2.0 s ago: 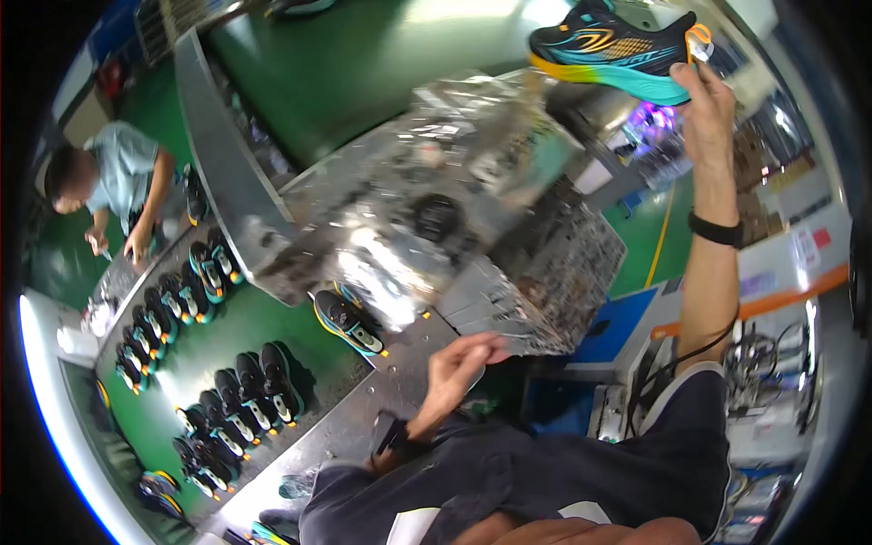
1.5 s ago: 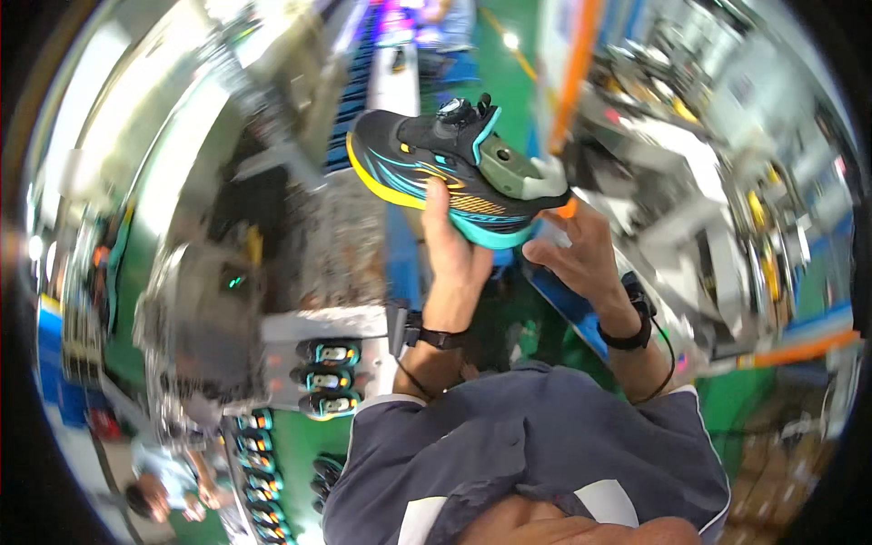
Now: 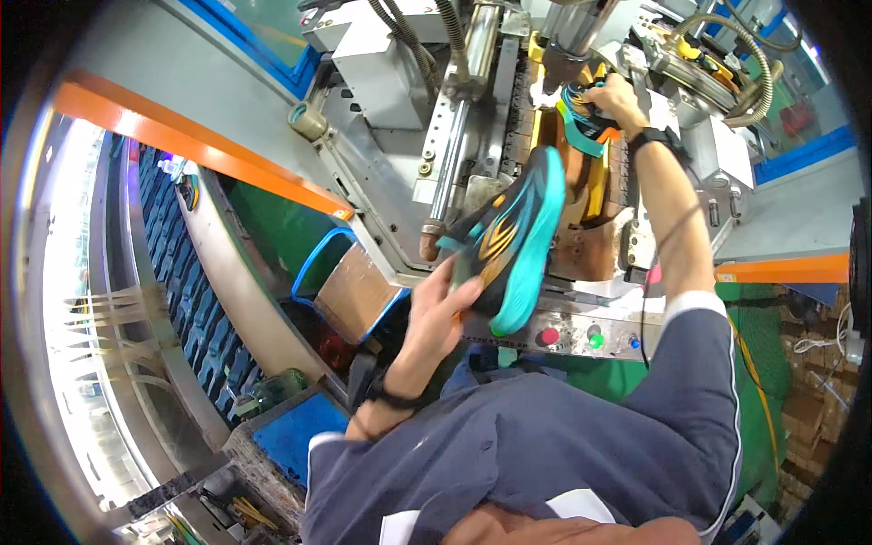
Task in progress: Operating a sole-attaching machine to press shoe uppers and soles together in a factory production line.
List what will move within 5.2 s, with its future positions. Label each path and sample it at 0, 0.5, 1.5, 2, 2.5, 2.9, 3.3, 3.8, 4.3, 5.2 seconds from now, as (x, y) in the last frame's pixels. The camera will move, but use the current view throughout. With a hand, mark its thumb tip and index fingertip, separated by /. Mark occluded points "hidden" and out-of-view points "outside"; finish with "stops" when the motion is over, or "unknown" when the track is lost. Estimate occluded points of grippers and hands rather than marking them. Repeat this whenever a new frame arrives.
black sneaker with teal and yellow sole: (586, 120) (559, 140) hidden hidden hidden hidden hidden hidden hidden hidden
black sneaker with teal and yellow sole: (507, 243) (391, 379) (410, 507) (388, 505) stops
black sneaker with teal and yellow sole: hidden hidden hidden hidden outside (163, 531) outside (609, 359) (739, 312) (589, 125)
black sneaker with teal and yellow sole: hidden hidden hidden hidden hidden hidden hidden (732, 281) (606, 108) (352, 376)
left hand: (477, 284)/(476, 252) (410, 425)/(399, 409) (410, 512)/(417, 511) (395, 503)/(395, 513) (394, 507)/(394, 515) (375, 510)/(371, 504) outside/(241, 519) (573, 391)/(574, 342) (621, 122)/(580, 97) (345, 404)/(346, 388)
right hand: (588, 92)/(604, 93) (524, 193)/(521, 169) (195, 478)/(185, 478) unknown

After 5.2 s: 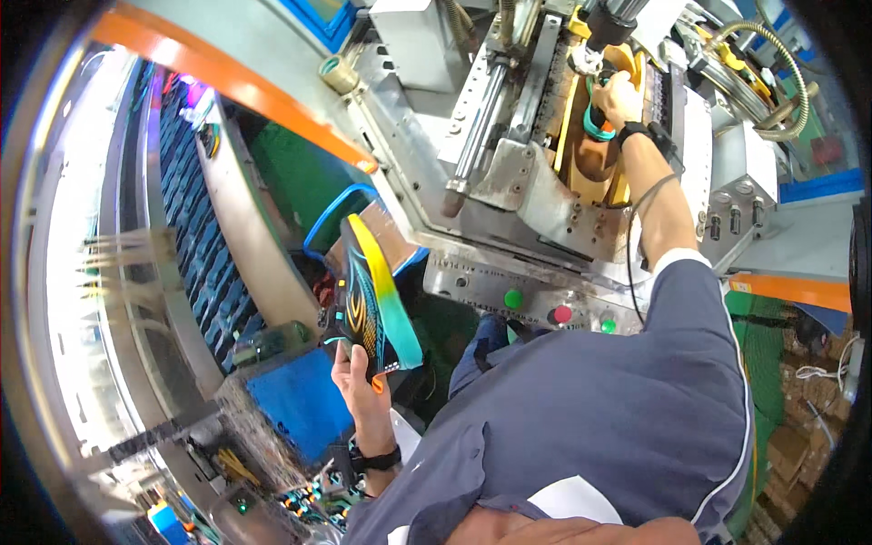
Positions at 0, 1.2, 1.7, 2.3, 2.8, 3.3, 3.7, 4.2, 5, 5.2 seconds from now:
black sneaker with teal and yellow sole: (371, 300) (362, 523) (330, 503) (328, 520) stops
black sneaker with teal and yellow sole: hidden hidden hidden hidden outside (538, 341) (716, 271) (753, 209) (617, 110) (618, 121)
black sneaker with teal and yellow sole: hidden hidden hidden hidden hidden (744, 342) (744, 342) (669, 125) (403, 348) (425, 398)
left hand: (355, 348)/(357, 334) (379, 512)/(381, 503) (331, 496)/(340, 494) (347, 492)/(345, 494) (306, 520)/(286, 491) (526, 402)/(524, 357) (665, 172)/(639, 153) (632, 123)/(621, 118) (414, 384)/(403, 368) (436, 408)/(431, 394)
right hand: (599, 86)/(619, 84) (176, 434)/(166, 425) unknown

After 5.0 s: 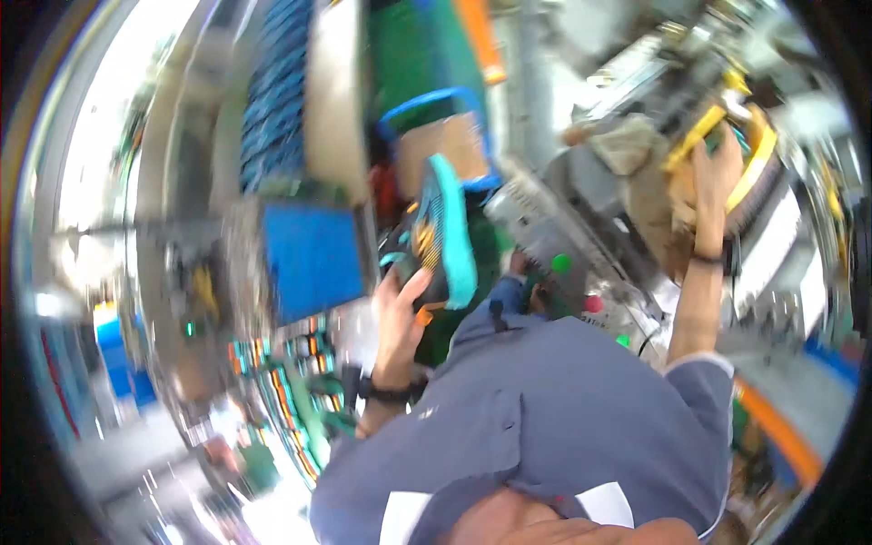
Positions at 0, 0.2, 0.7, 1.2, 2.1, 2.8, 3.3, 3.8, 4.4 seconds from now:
black sneaker with teal and yellow sole: (436, 234) (427, 299) (334, 392) (320, 380) (313, 378) (322, 379) stops
black sneaker with teal and yellow sole: hidden hidden hidden hidden hidden (185, 300) (557, 298) (751, 369) (774, 219)
black sneaker with teal and yellow sole: hidden hidden hidden hidden hidden hidden (749, 363) (749, 192) (716, 211)
left hand: (428, 275)/(424, 256) (433, 313)/(434, 299) (351, 384)/(350, 379) (332, 373)/(333, 380) (333, 365)/(328, 380) (194, 317)/(191, 282) (531, 317)/(540, 262) (743, 203)/(724, 174) (678, 197)/(681, 194)
right hand: (705, 132)/(718, 123) (568, 216)/(567, 209) (525, 182)/(525, 170) (162, 234)/(158, 232) (129, 169)/(136, 159) (219, 308)/(174, 308) (568, 332)/(604, 283) (745, 390)/(767, 387) (787, 213)/(800, 223)

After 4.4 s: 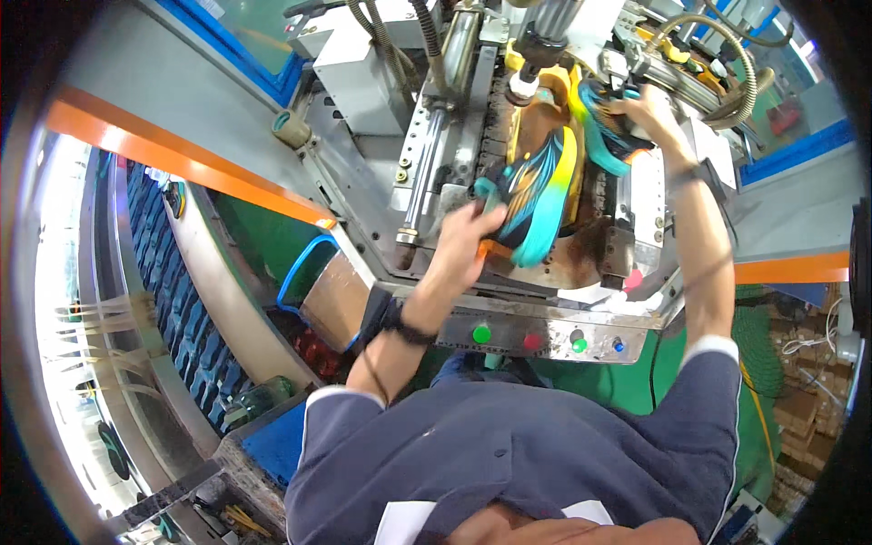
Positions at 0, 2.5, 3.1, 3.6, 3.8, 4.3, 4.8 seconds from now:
black sneaker with teal and yellow sole: hidden hidden hidden hidden (696, 271) (583, 130) (562, 248)
black sneaker with teal and yellow sole: (531, 198) outside stops
black sneaker with teal and yellow sole: hidden (145, 491) outside (459, 474) (600, 374) (702, 308) (635, 149)
left hand: (501, 210)/(505, 201) (349, 530)/(353, 540) outside/(283, 536) (461, 474)/(433, 438) (576, 387)/(552, 335) (593, 156)/(567, 134) (538, 264)/(537, 245)
right hand: (614, 107)/(634, 99) (142, 489)/(136, 473) outside (495, 498)/(494, 429) (603, 371)/(627, 328) (711, 326)/(732, 307) (646, 134)/(659, 127)

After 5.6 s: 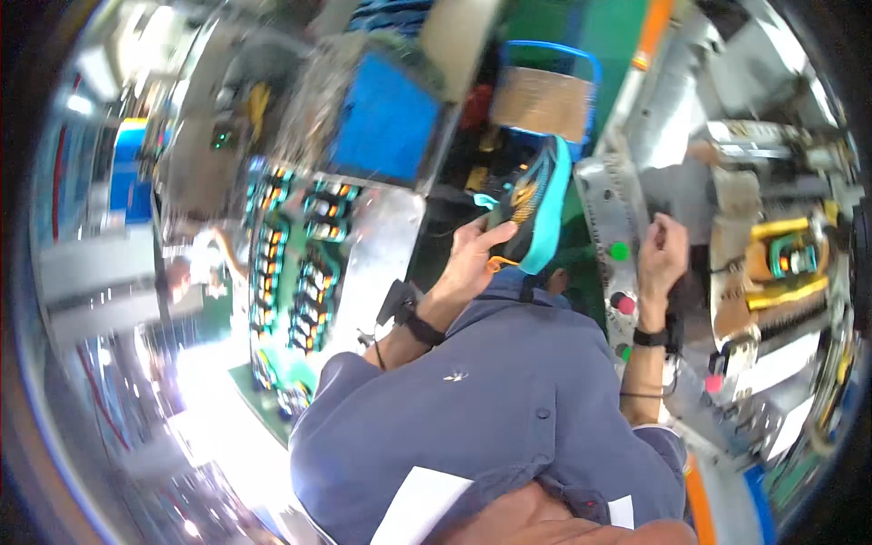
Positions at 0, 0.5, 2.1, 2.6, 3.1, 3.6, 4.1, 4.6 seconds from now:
black sneaker with teal and yellow sole: (529, 204) (363, 263) (328, 254) stops
black sneaker with teal and yellow sole: hidden hidden hidden (328, 180) (683, 329) (694, 387) (694, 368) (669, 337)
left hand: (512, 224)/(522, 217) (367, 272)/(371, 271) (326, 249)/(316, 257) (296, 173)/(373, 178) (652, 320)/(672, 295) (701, 389)/(680, 401) (677, 369)/(686, 381) (661, 336)/(678, 351)
right hand: (656, 227)/(662, 218) (632, 203)/(635, 194) unknown

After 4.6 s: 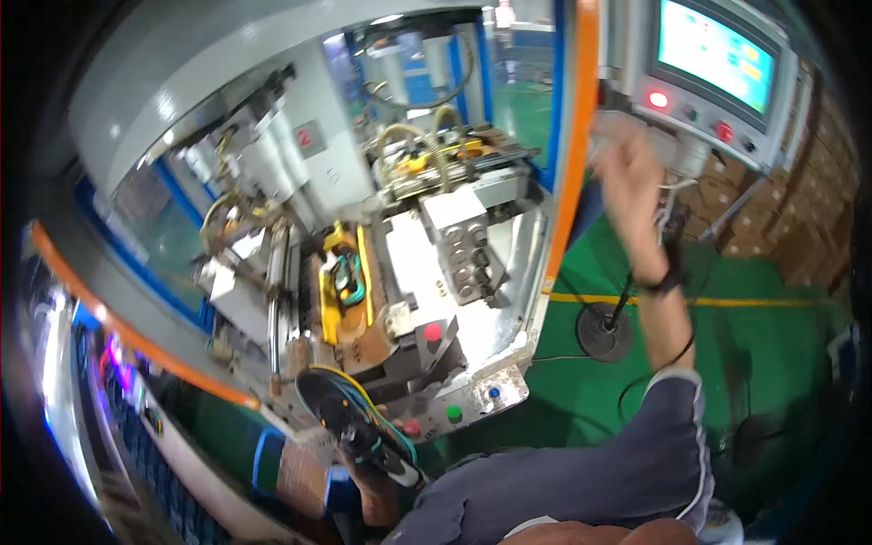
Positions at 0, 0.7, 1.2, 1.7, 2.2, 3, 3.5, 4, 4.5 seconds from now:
black sneaker with teal and yellow sole: (347, 277) (347, 277) hidden hidden hidden (401, 267) (381, 303) (286, 452) (343, 503)
black sneaker with teal and yellow sole: (357, 422) outside outside outside outside (522, 306) (459, 233) (397, 278) (381, 280)
left hand: (347, 433)/(380, 406) outside outside outside outside (408, 272)/(386, 274) (375, 312)/(377, 308) (300, 484)/(293, 474) (358, 514)/(356, 509)
right hand: (615, 151)/(617, 139) outside/(232, 537) outside outside outside/(268, 527) (532, 314)/(543, 290) (451, 226)/(464, 217) (386, 266)/(397, 251) (390, 423)/(389, 421)

